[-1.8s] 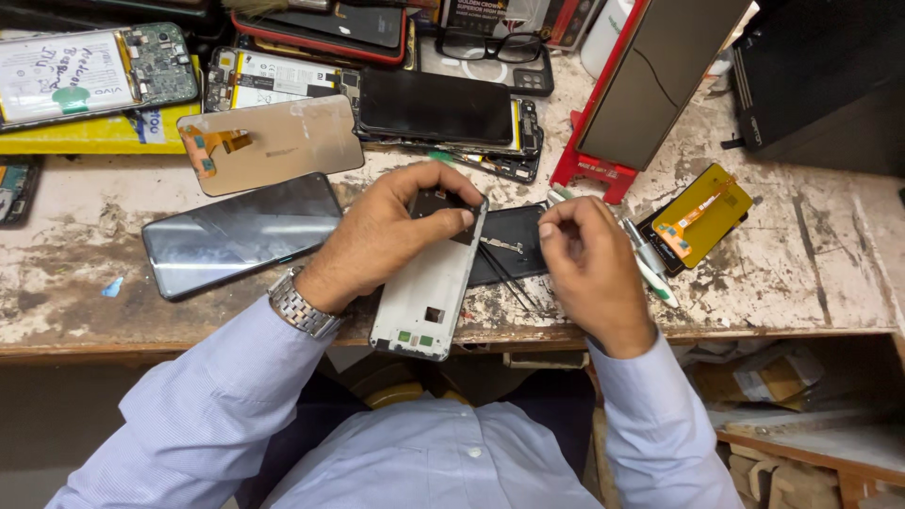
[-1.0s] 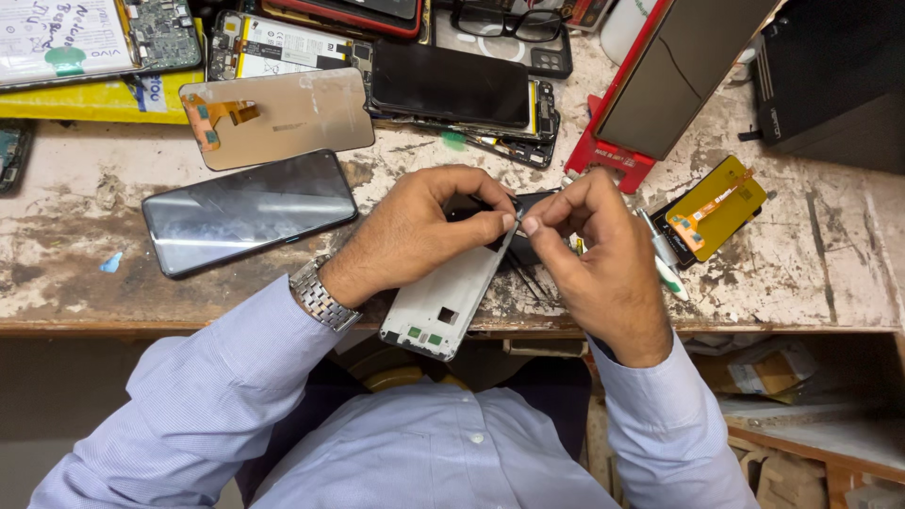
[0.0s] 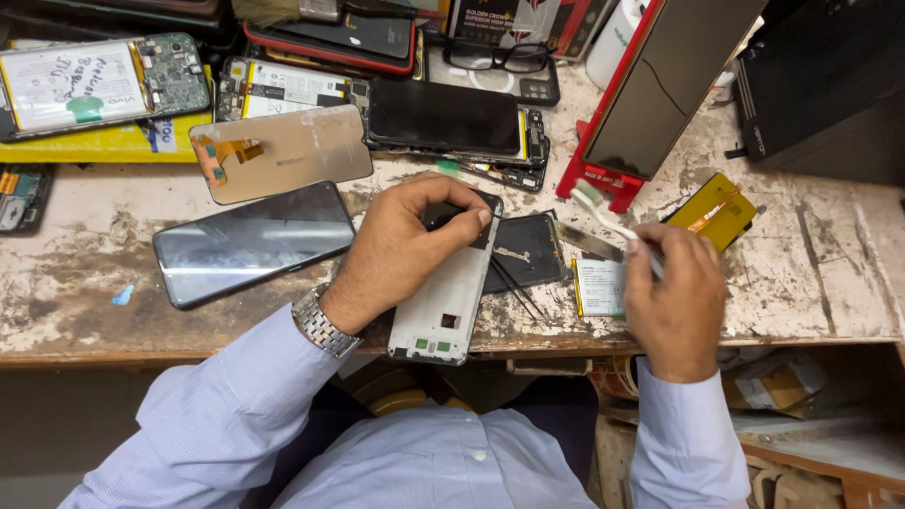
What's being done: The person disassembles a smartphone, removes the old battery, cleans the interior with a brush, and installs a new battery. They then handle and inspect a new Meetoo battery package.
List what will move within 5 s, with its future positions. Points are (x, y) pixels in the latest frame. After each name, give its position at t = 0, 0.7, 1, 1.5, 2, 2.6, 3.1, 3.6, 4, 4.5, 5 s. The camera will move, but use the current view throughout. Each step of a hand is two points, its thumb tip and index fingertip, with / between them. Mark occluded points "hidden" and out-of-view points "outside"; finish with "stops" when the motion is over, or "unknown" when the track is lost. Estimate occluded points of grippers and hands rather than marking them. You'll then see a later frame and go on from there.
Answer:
opened smartphone chassis: (444, 280) (448, 274) (447, 269) (451, 268) (450, 270) (448, 259) stops
white and green toothbrush: (626, 235) (581, 236) (538, 248) (565, 204) (555, 192) (544, 237) (525, 244) (545, 234) (532, 245) (536, 232) (547, 225)
left hand: (481, 217)/(483, 216) (476, 209)/(479, 205) (475, 207)/(477, 200) (481, 217)/(484, 208) (487, 221)/(484, 212) (472, 205)/(469, 197) stops
right hand: (634, 238)/(642, 232) (589, 254)/(574, 212) (554, 278)/(534, 233) (516, 223)/(517, 209) (506, 214)/(510, 207) (558, 263)/(538, 208) (534, 266)/(513, 217) (552, 254)/(530, 201) (532, 267)/(512, 212) (548, 253)/(527, 203) (554, 244)/(539, 192)

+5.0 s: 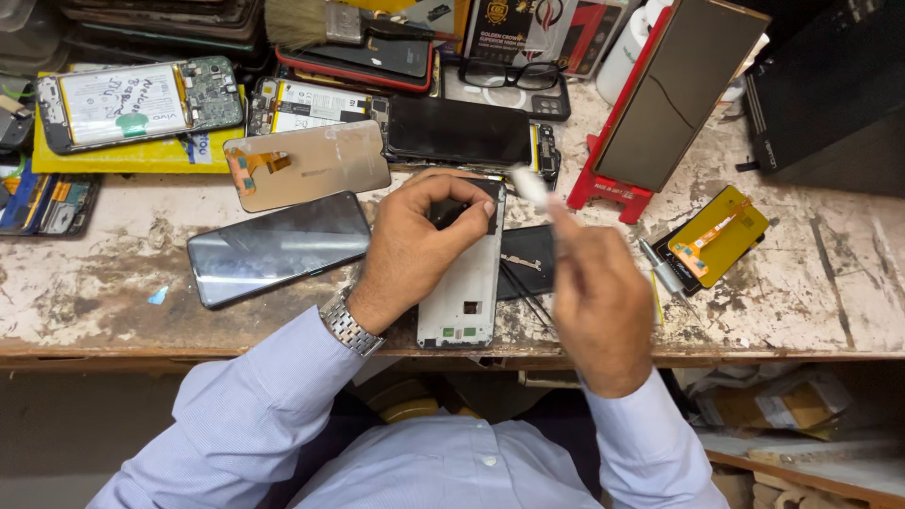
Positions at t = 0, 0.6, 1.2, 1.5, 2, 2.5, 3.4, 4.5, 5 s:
opened smartphone chassis: (462, 266) (463, 266) (462, 268) (461, 266) (461, 267) (459, 266) (467, 277) (473, 286) (442, 244)
white and green toothbrush: (560, 229) (545, 238) (549, 232) (577, 224) (571, 220) (569, 238) (556, 223) (546, 224) (571, 255)
left hand: (485, 212)/(484, 208) (484, 209)/(483, 204) (486, 211)/(485, 206) (485, 210)/(482, 208) (486, 209)/(484, 210) (479, 206)/(478, 207) (495, 224)/(496, 220) (501, 240)/(501, 199) (440, 180)/(432, 143)
right hand: (567, 251)/(553, 200) (547, 263)/(538, 210) (552, 256)/(545, 196) (581, 245)/(578, 192) (561, 242)/(579, 187) (567, 257)/(561, 208) (520, 226)/(528, 209) (519, 217)/(532, 207) (557, 264)/(564, 257)

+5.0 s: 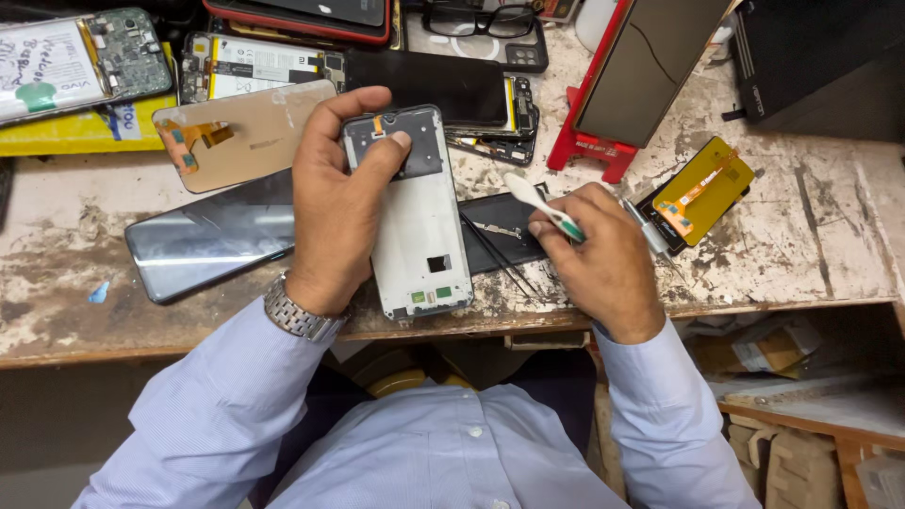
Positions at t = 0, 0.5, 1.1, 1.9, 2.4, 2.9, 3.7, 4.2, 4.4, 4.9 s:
opened smartphone chassis: (410, 212) (414, 217) (423, 221) (629, 212) (616, 209) (613, 216) (618, 220) stops
white and green toothbrush: (552, 215) (565, 204) (570, 210) stops
yellow-backed Meetoo replacement screen: (703, 191) (703, 191) (703, 191) (703, 191) (703, 191) (700, 162) (705, 162) (705, 162) (705, 162) (713, 162)
left hand: (402, 139)/(390, 96) (411, 145)/(399, 101) (426, 150)/(417, 107) (692, 169)/(676, 133) (668, 174)/(659, 156) (663, 178)/(658, 161) (667, 180)/(663, 163) (668, 183)/(662, 165) (669, 184)/(664, 167) (668, 186)/(669, 172)
right hand: (537, 226)/(544, 218) (576, 215)/(581, 194) (677, 202)/(691, 189) (751, 227)/(762, 201) (740, 221)/(739, 201) (732, 202)/(723, 185) (747, 199)/(748, 182) (768, 200)/(762, 182) (774, 200)/(766, 182) (732, 188)/(742, 175)

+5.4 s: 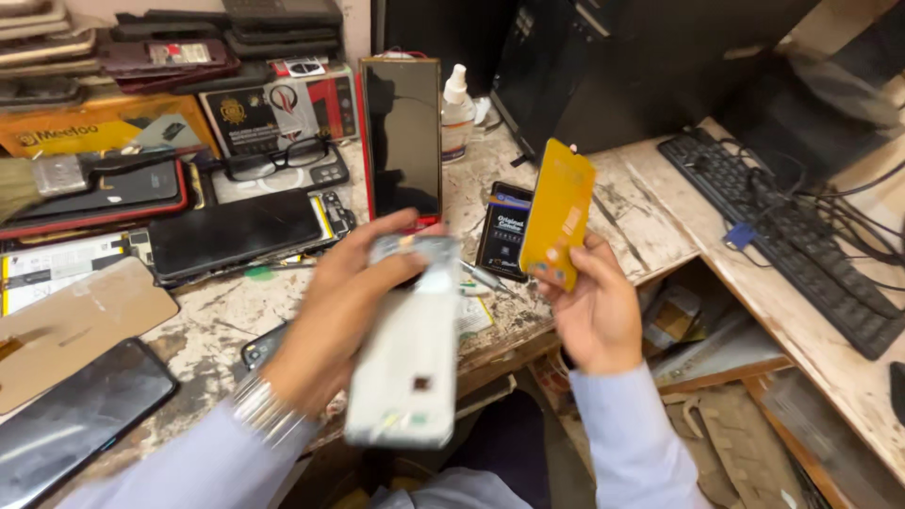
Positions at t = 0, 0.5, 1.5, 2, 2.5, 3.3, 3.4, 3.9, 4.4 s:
opened smartphone chassis: (404, 342) (265, 447) (235, 414) (247, 413) (278, 404) (273, 412) (270, 411) (327, 380) (327, 359)
yellow-backed Meetoo replacement screen: (557, 213) (442, 354) (410, 362) (356, 380) (288, 410) (283, 414) (277, 412) (326, 382) hidden
left hand: (411, 265)/(410, 222) (208, 378)/(238, 335) (68, 400)/(180, 304) (129, 412)/(195, 311) (207, 438)/(227, 311) (187, 461)/(234, 327) (188, 458)/(231, 328) (256, 355)/(249, 298) (184, 316)/(293, 270)
right hand: (576, 248)/(568, 218) (510, 347)/(441, 347) (438, 443)/(487, 326) (400, 464)/(429, 351) (341, 478)/(333, 417) (339, 476)/(324, 423) (337, 478)/(322, 421) (371, 416)/(363, 355) (399, 352)/(355, 330)

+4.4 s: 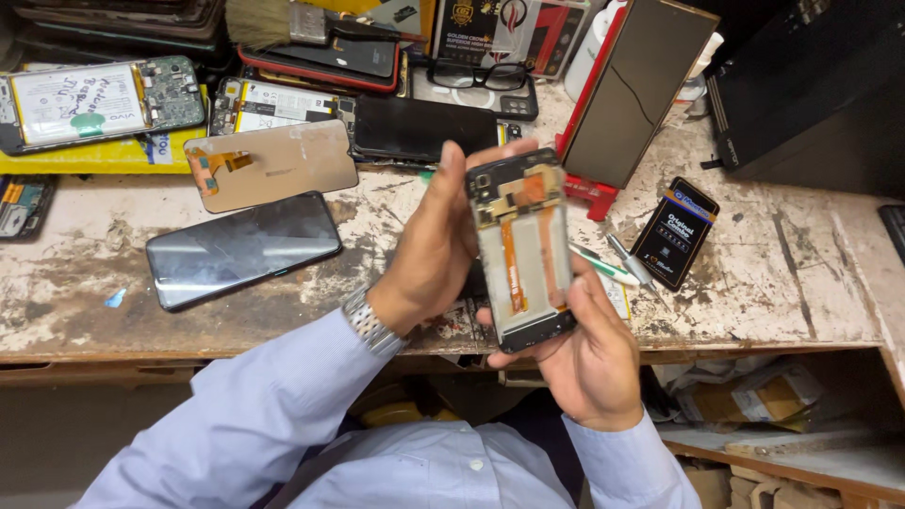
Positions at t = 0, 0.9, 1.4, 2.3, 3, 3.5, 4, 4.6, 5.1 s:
opened smartphone chassis: (522, 250) (490, 248) (488, 241) (492, 238) (502, 257) (502, 264) (498, 263) (501, 271) (498, 282)
left hand: (446, 150)/(532, 154) (426, 177)/(503, 163) (426, 178)/(502, 162) (432, 184)/(507, 167) (421, 148)/(524, 152) (474, 262)/(486, 225) (477, 281)/(487, 224) (474, 282)/(489, 230) (474, 303)/(496, 241)
right hand: (586, 276)/(541, 238) (480, 267)/(491, 242) (475, 269)/(479, 239) (482, 276)/(475, 239) (540, 306)/(554, 253) (558, 314)/(569, 270) (510, 361)/(512, 320) (476, 349)/(484, 276) (482, 328)/(482, 254)

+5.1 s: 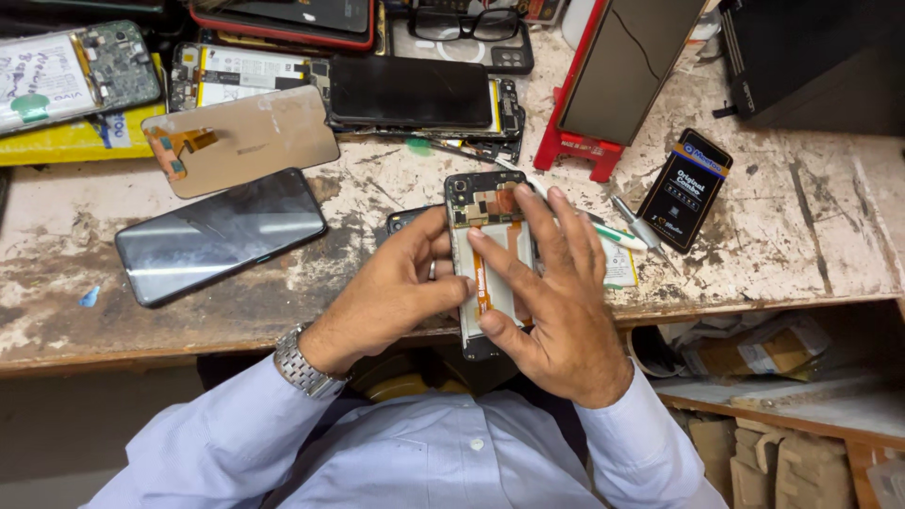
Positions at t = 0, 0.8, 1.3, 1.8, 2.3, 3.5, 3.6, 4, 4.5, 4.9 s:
opened smartphone chassis: (493, 264) (455, 257) (464, 257) (468, 257) (473, 262) (482, 266) (483, 265) (482, 269) (492, 276) (494, 280)
white phone battery with yellow edges: (617, 263) (623, 240) (638, 224) (624, 248) (533, 314) (485, 292) (486, 292) (484, 293) (492, 301) (492, 307)
left hand: (469, 288)/(491, 219) (432, 282)/(442, 210) (443, 281)/(450, 207) (445, 281)/(454, 214) (449, 288)/(461, 215) (465, 281)/(473, 239) (464, 281)/(473, 237) (463, 283)/(475, 239) (475, 292)/(487, 243) (481, 297)/(485, 248)
right hand: (478, 316)/(475, 236) (664, 243)/(670, 240) (683, 238)/(658, 197) (704, 242)/(642, 186) (562, 302)/(570, 241) (509, 287)/(529, 241) (516, 286)/(533, 241) (509, 282)/(537, 240) (523, 254)/(526, 221) (519, 253)/(525, 230)

